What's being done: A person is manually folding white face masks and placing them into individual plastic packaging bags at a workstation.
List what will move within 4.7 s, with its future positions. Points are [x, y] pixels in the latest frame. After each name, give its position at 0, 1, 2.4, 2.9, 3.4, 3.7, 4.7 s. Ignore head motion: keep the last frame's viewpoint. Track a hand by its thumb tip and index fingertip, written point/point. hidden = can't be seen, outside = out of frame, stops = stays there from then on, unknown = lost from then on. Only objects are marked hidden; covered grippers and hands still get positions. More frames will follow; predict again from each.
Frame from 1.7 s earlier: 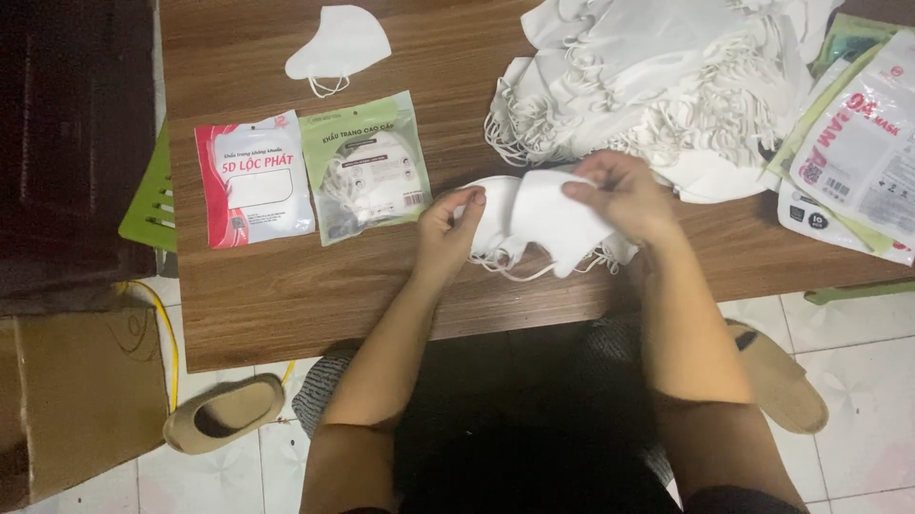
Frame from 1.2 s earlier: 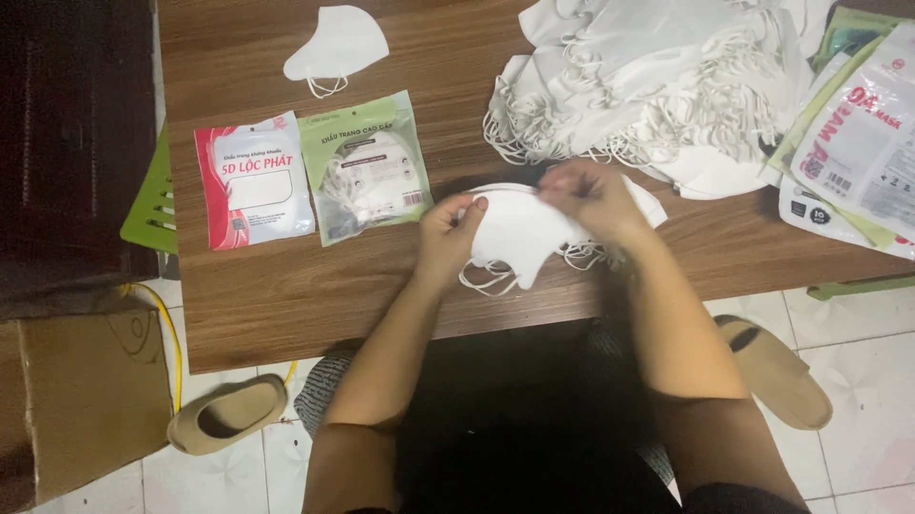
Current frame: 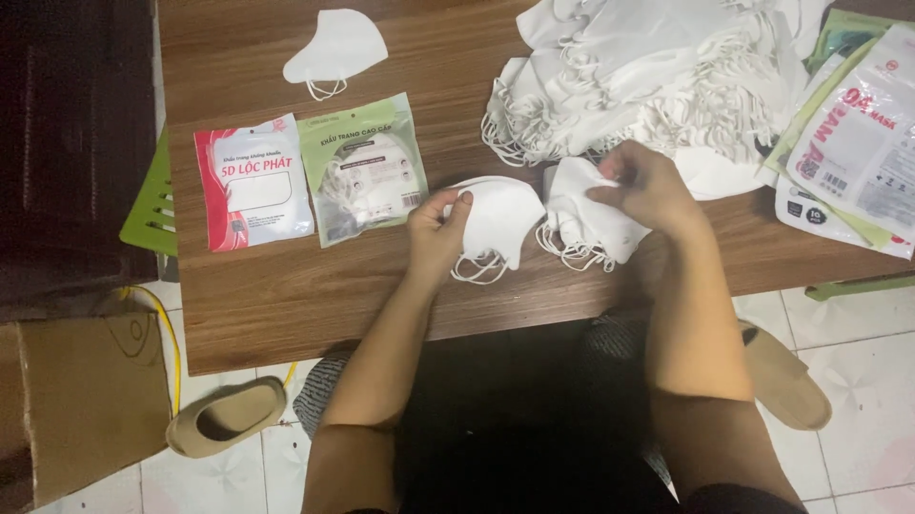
stack of white face masks: [497, 223] [502, 235] [508, 232] [512, 240] [511, 238] [514, 239] [504, 244]
white face mask: [593, 208] [537, 236] [537, 215] hidden hidden hidden hidden
white face mask: hidden [616, 198] [601, 213] [530, 241] [519, 234] [520, 234] hidden
white face mask: hidden hidden hidden [621, 201] [621, 201] [610, 207] [519, 224]
left hand: [465, 196]/[468, 196] [482, 203]/[493, 208] [494, 219]/[498, 207] [501, 216]/[503, 216] [489, 210]/[491, 211] stops
right hand: [593, 195]/[605, 173] [522, 226]/[525, 219] [600, 197]/[604, 163] [531, 231]/[530, 199] [595, 206]/[602, 175] [609, 192]/[610, 175] [504, 210]/[501, 203]

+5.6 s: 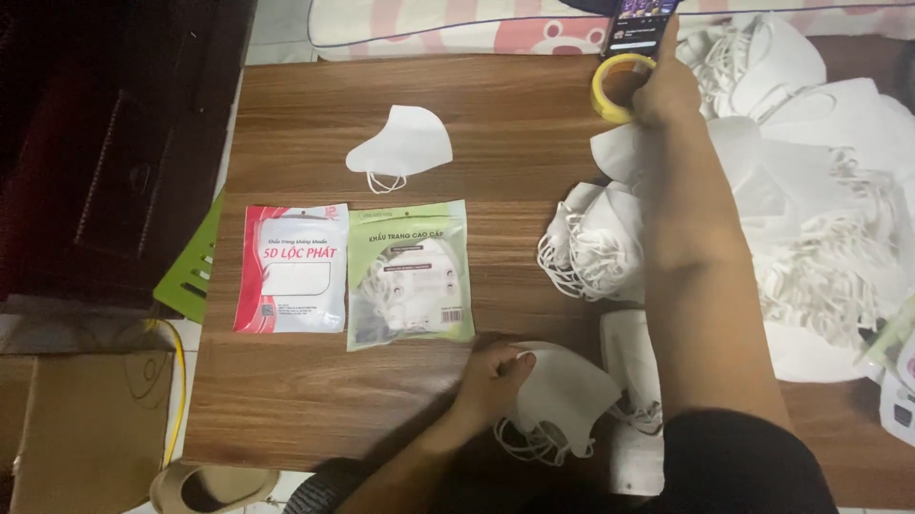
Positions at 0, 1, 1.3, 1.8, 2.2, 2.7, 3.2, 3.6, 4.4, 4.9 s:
stack of white face masks: [558, 395] [562, 392] [560, 393] [553, 399] [552, 396] [557, 405] [566, 441] [565, 427] [557, 420] [554, 417]
white face mask: [565, 391] [558, 466] outside outside outside outside hidden hidden hidden hidden
white face mask: [633, 360] [633, 360] [633, 360] [633, 360] [673, 392] [682, 417] [597, 439] [580, 423] [563, 412] [555, 404]
left hand: [530, 363]/[534, 367] [537, 360]/[535, 346] [531, 352]/[537, 344] [515, 362]/[531, 360] [522, 379]/[530, 368] [528, 390]/[538, 375] [571, 428]/[565, 418] [550, 399]/[550, 400] [541, 387]/[542, 383] [540, 387]/[551, 384]
right hand: [635, 83]/[676, 13] [697, 229]/[683, 211] [670, 382]/[683, 328] [638, 379]/[665, 326] [689, 369]/[682, 353] [714, 376]/[713, 372] [603, 398]/[600, 387] [629, 378]/[629, 366] [665, 370]/[675, 340] [652, 396]/[653, 380]

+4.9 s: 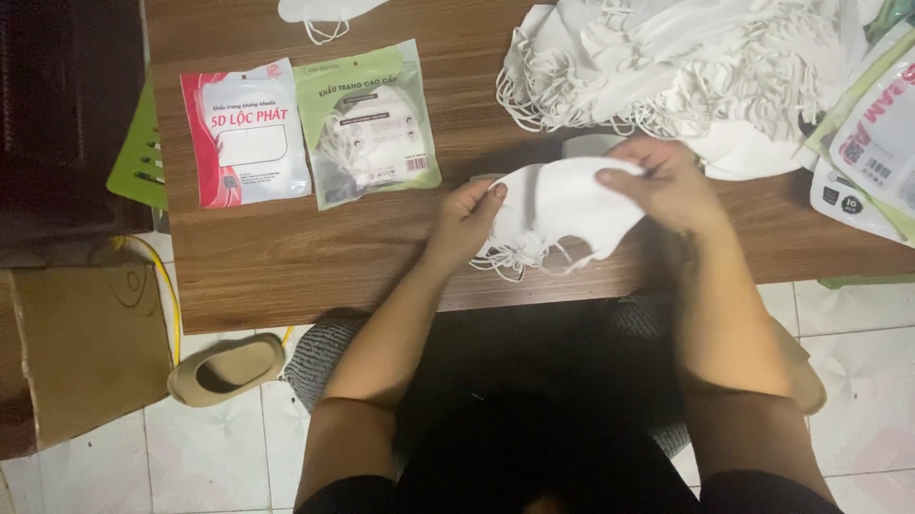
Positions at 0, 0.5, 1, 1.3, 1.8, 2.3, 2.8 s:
stack of white face masks: [515, 217] [526, 224] [518, 212] [517, 211] [515, 223] [532, 232] [532, 220]
white face mask: [586, 204] [549, 217] [527, 205] [525, 203] [519, 210] hidden hidden
white face mask: hidden [609, 165] [609, 165] [602, 176] [583, 214] [554, 224] [544, 212]
left hand: [499, 188]/[511, 190] [507, 198]/[517, 201] [486, 186]/[498, 186] [487, 186]/[499, 186] [506, 195]/[516, 195] [513, 206]/[520, 204] [498, 190]/[507, 188]
right hand: [599, 177]/[600, 164] [558, 195]/[562, 186] [603, 177]/[616, 134] [608, 168]/[615, 147] [580, 200]/[586, 185] [548, 209]/[554, 196] [595, 176]/[610, 135]

